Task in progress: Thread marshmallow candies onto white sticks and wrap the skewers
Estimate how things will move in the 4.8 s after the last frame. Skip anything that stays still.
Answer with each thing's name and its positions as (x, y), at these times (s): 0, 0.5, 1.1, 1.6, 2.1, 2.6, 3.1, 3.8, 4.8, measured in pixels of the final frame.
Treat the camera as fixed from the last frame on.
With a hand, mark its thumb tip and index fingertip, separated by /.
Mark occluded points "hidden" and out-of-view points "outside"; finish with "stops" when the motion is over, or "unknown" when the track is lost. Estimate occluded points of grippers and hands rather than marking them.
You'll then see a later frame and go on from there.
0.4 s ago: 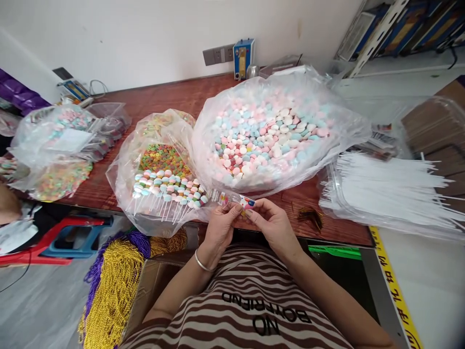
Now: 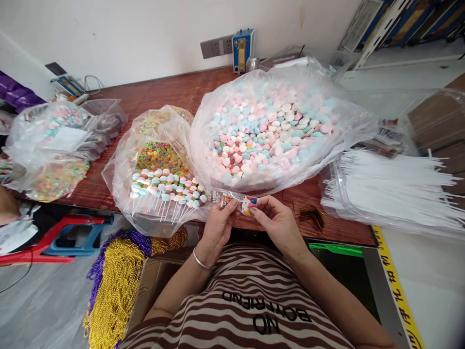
clear printed candy wrapper: (232, 202) (233, 202) (235, 204) (206, 210) (137, 238) (154, 220) (189, 205) (190, 212) (198, 205)
marshmallow candy skewer: hidden hidden hidden hidden (194, 194) (191, 203) (221, 213) (227, 227) (230, 221)
left hand: (239, 200)/(236, 204) (233, 195)/(234, 199) (238, 198)/(236, 202) (194, 196)/(197, 207) (121, 234)/(131, 242) (143, 218)/(146, 223) (182, 196)/(187, 205) (185, 209)/(188, 214) (197, 201)/(201, 204)
right hand: (249, 208)/(253, 209) (248, 206)/(251, 193) (253, 204)/(249, 205) (231, 212)/(226, 214) (169, 209)/(171, 214) (197, 211)/(195, 216) (247, 226)/(236, 222) (258, 236)/(250, 238) (257, 231)/(254, 242)

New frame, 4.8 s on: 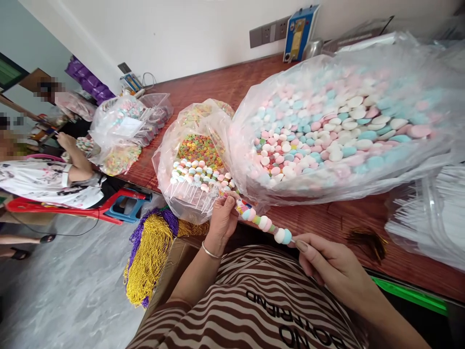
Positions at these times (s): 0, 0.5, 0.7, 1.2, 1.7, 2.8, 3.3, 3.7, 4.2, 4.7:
clear printed candy wrapper: (232, 201) (237, 199) (238, 198) (242, 197) (250, 191) (252, 193) (253, 190) (256, 190) (262, 187) (259, 186)
marshmallow candy skewer: (264, 224) (267, 220) (268, 218) (268, 216) (271, 212) (269, 215) (271, 209) (273, 211) (279, 207) (276, 208)
left hand: (233, 196)/(235, 200) (239, 192)/(237, 197) (243, 191)/(240, 193) (246, 193)/(242, 196) (254, 195)/(254, 195) (255, 187)/(269, 195) (259, 185)/(272, 194) (263, 187)/(276, 195) (272, 198)/(289, 187) (263, 173)/(268, 170)
right hand: (297, 242)/(289, 253) (296, 240)/(294, 251) (299, 243)/(292, 241) (295, 237)/(291, 250) (291, 237)/(286, 243) (286, 233)/(280, 248) (287, 231)/(282, 233) (288, 233)/(288, 243) (297, 225)/(296, 235) (294, 228)/(289, 239)

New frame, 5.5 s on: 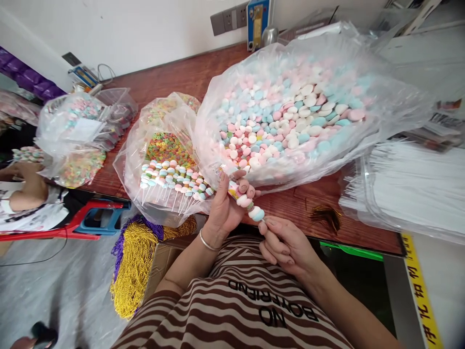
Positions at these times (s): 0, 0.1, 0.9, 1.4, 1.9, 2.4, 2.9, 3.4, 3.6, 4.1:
clear printed candy wrapper: (226, 181) (226, 181) (229, 176) (235, 163) (217, 177) (225, 176) (231, 175) (234, 177) (233, 179) (245, 172)
marshmallow candy skewer: (244, 201) (244, 201) (247, 197) (257, 191) (244, 203) (250, 199) (250, 192) (252, 197) (252, 198) (256, 192)
left hand: (225, 169)/(243, 174) (227, 171)/(243, 175) (237, 178)/(239, 177) (233, 175)/(259, 179) (218, 156)/(226, 156) (235, 161)/(241, 168) (242, 164)/(251, 172) (239, 163)/(248, 183) (232, 165)/(247, 185) (257, 177)/(263, 185)
right hand: (264, 220)/(258, 236) (265, 219)/(257, 228) (264, 217)/(255, 228) (268, 215)/(258, 225) (263, 224)/(248, 233) (267, 221)/(257, 229) (265, 215)/(258, 220) (272, 215)/(266, 229) (274, 217)/(267, 228) (269, 218)/(267, 214)

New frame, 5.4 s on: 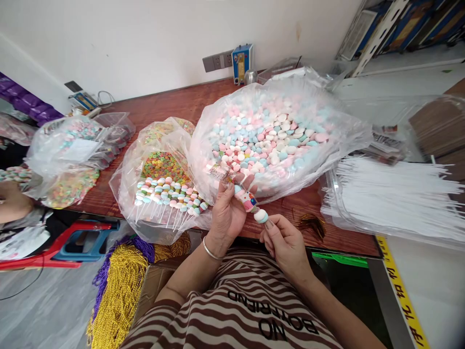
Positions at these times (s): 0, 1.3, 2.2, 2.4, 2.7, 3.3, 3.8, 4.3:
clear printed candy wrapper: (236, 189) (245, 194) (243, 200) (243, 201) (244, 202) (240, 196) (249, 183) (252, 191)
marshmallow candy skewer: (247, 201) (248, 201) (245, 203) (245, 203) (245, 204) (242, 198) (250, 185) (253, 192)
left hand: (232, 182)/(230, 174) (250, 189)/(254, 190) (240, 172)/(243, 175) (243, 174)/(243, 180) (239, 175)/(242, 174) (255, 191)/(258, 189) (264, 205)/(268, 194) (266, 209)/(272, 206)
right hand: (266, 220)/(263, 230) (259, 224)/(259, 227) (261, 225)/(256, 224) (264, 225)/(261, 213) (260, 226)/(256, 232) (258, 219)/(254, 222) stops

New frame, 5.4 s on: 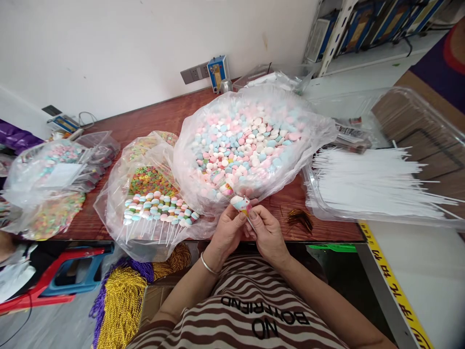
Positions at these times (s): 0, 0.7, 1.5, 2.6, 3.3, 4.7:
clear printed candy wrapper: (234, 196) (231, 195) (231, 192) (205, 193) (206, 193) (247, 192)
marshmallow candy skewer: (235, 197) (232, 196) (232, 194) (207, 196) (206, 195) (247, 195)
gold twist tie: hidden hidden hidden hidden (283, 197) (245, 213)
left hand: (247, 212)/(250, 200) (243, 210)/(243, 206) (242, 210)/(244, 218) (226, 214)/(225, 216) (209, 209)/(212, 214) (244, 211)/(241, 215)
right hand: (249, 214)/(248, 225) (253, 221)/(246, 219) (249, 225)/(242, 215) (274, 212)/(271, 211) (285, 204)/(283, 207) (248, 213)/(247, 205)

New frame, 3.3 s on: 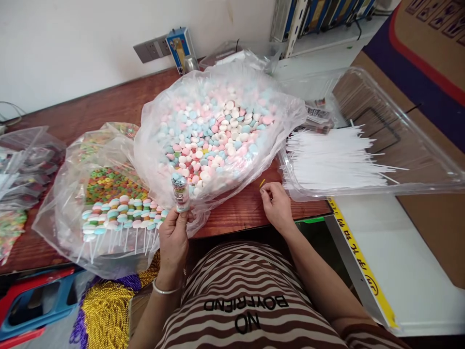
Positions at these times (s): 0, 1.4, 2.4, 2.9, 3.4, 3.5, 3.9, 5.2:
clear printed candy wrapper: (180, 192) (225, 185) (220, 183) (232, 189) (224, 187) (224, 187) (247, 244) (136, 294)
marshmallow candy skewer: (180, 194) (225, 188) (220, 186) (231, 191) (224, 189) (224, 189) (243, 241) (138, 296)
gold twist tie: (262, 184) (225, 207) (222, 205) (223, 210) (219, 210) (220, 210) hidden hidden
left hand: (186, 209)/(190, 213) (224, 206)/(221, 210) (219, 203)/(225, 202) (223, 207)/(231, 203) (220, 208)/(228, 203) (221, 209)/(229, 204) (216, 215)/(212, 203) (57, 330)/(167, 247)
right hand: (263, 190)/(262, 194) (228, 207)/(226, 198) (227, 206)/(226, 210) (226, 209)/(224, 210) (222, 212)/(220, 212) (223, 207)/(225, 214) (218, 219)/(228, 226) (161, 293)/(179, 290)

